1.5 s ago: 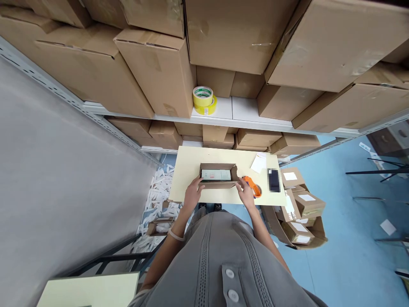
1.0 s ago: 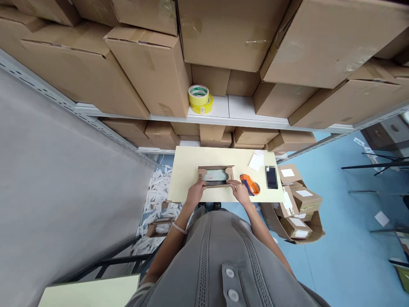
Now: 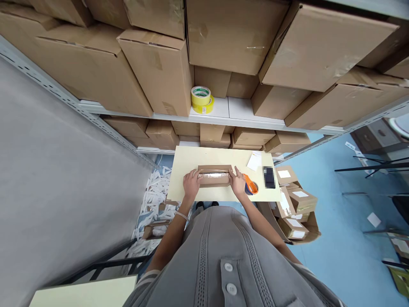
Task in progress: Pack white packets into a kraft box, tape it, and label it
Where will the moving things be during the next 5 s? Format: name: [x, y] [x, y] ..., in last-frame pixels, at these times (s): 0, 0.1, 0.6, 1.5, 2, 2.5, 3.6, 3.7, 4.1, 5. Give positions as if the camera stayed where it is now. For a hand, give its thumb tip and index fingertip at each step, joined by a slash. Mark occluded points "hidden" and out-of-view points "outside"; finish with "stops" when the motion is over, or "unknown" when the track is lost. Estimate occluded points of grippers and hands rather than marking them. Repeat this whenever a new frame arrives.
orange and blue tape dispenser: [250, 185] [250, 185] [250, 185] [250, 185] [250, 185] [250, 185] [248, 182] [248, 183] [250, 179] [229, 169]
left hand: [201, 177]/[200, 171] [201, 178]/[200, 173] [201, 178]/[202, 175] [199, 175]/[199, 174] [200, 175]/[203, 173] [212, 185]/[220, 176] [211, 183]/[219, 175] [211, 183]/[219, 175] [211, 184]/[219, 175] [216, 169]/[220, 169]
right hand: [231, 177]/[229, 170] [231, 178]/[229, 173] [231, 178]/[229, 174] [234, 175]/[233, 174] [234, 175]/[231, 173] [234, 174]/[231, 174] [248, 189]/[250, 187] [247, 190]/[250, 186] [254, 183]/[252, 183] [234, 159]/[240, 166]

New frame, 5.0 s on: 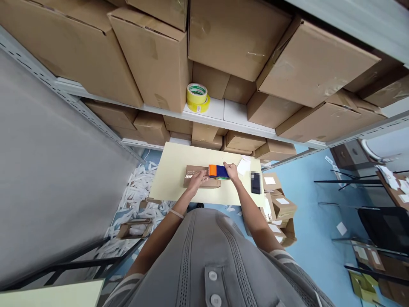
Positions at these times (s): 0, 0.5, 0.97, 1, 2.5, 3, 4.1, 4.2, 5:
orange and blue tape dispenser: [218, 171] [214, 173] [201, 173] [200, 173] [201, 174] [241, 177] [237, 181] [237, 183] [237, 187]
left hand: [205, 171]/[208, 171] [206, 171]/[205, 170] [183, 172]/[181, 172] [183, 173]/[181, 173] [191, 168]/[191, 169] [191, 168]/[191, 168] [190, 167]/[189, 168] [190, 168]/[189, 168] [197, 173]/[192, 170]
right hand: [224, 162]/[229, 170] [221, 164]/[223, 173] [208, 163]/[210, 172] [207, 163]/[209, 172] [206, 165]/[208, 172] [247, 169]/[249, 175] [241, 180]/[243, 184] [239, 185]/[241, 186] [216, 171]/[218, 168]

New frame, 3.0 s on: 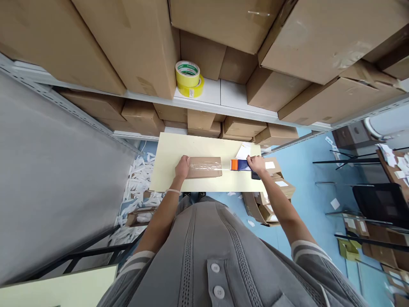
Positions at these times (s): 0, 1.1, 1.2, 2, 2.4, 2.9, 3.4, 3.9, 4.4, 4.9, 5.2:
orange and blue tape dispenser: [241, 165] [237, 168] [237, 170] [237, 174] stops
left hand: [189, 158]/[189, 159] [188, 158]/[188, 158] [188, 158]/[187, 159] [195, 163]/[190, 161] [197, 164]/[191, 160] [204, 164]/[186, 152] [202, 163]/[188, 155] [184, 156]/[184, 160] unknown
right hand: [247, 156]/[249, 162] [241, 167]/[243, 171] [239, 173]/[241, 173] [215, 160]/[217, 156] [212, 161]/[217, 156] [206, 165]/[221, 156] [209, 165]/[218, 162] unknown

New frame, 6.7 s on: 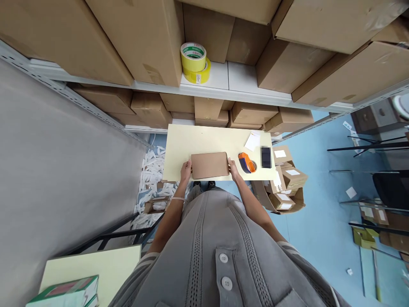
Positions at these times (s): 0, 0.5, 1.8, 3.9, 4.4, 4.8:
small kraft cardboard box: [210, 165] [209, 155] [207, 162] [207, 158] stops
right hand: [229, 157]/[225, 161] [231, 148]/[228, 153] [220, 158]/[225, 162] unknown

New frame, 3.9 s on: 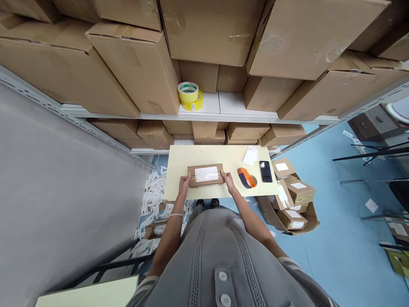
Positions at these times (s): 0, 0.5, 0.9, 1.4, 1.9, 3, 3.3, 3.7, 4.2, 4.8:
left hand: [189, 172]/[190, 178] [201, 175]/[191, 175] [200, 175]/[192, 176] [196, 174]/[192, 176] [193, 173]/[193, 175] [182, 177]/[193, 181] [178, 169]/[188, 173] [198, 172]/[190, 171] stops

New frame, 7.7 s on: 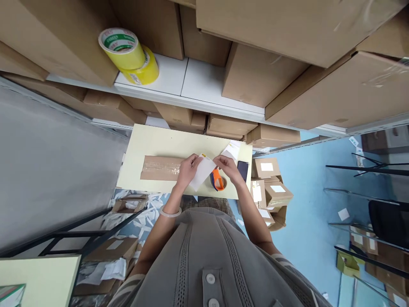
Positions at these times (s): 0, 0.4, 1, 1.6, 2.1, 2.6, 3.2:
single white shipping label: [202, 171] [176, 170] [106, 188] [22, 202] outside outside [83, 179]
white label backing paper: hidden hidden hidden [55, 196] [33, 183] hidden hidden
left hand: [201, 158]/[199, 164] [179, 174]/[180, 168] [99, 197]/[107, 189] outside/[28, 210] outside outside [94, 197]/[87, 188]
right hand: [219, 155]/[218, 152] [183, 166]/[186, 170] [99, 193]/[110, 189] [63, 195]/[83, 193] [26, 181]/[50, 179] outside/[7, 231] [90, 183]/[109, 179]

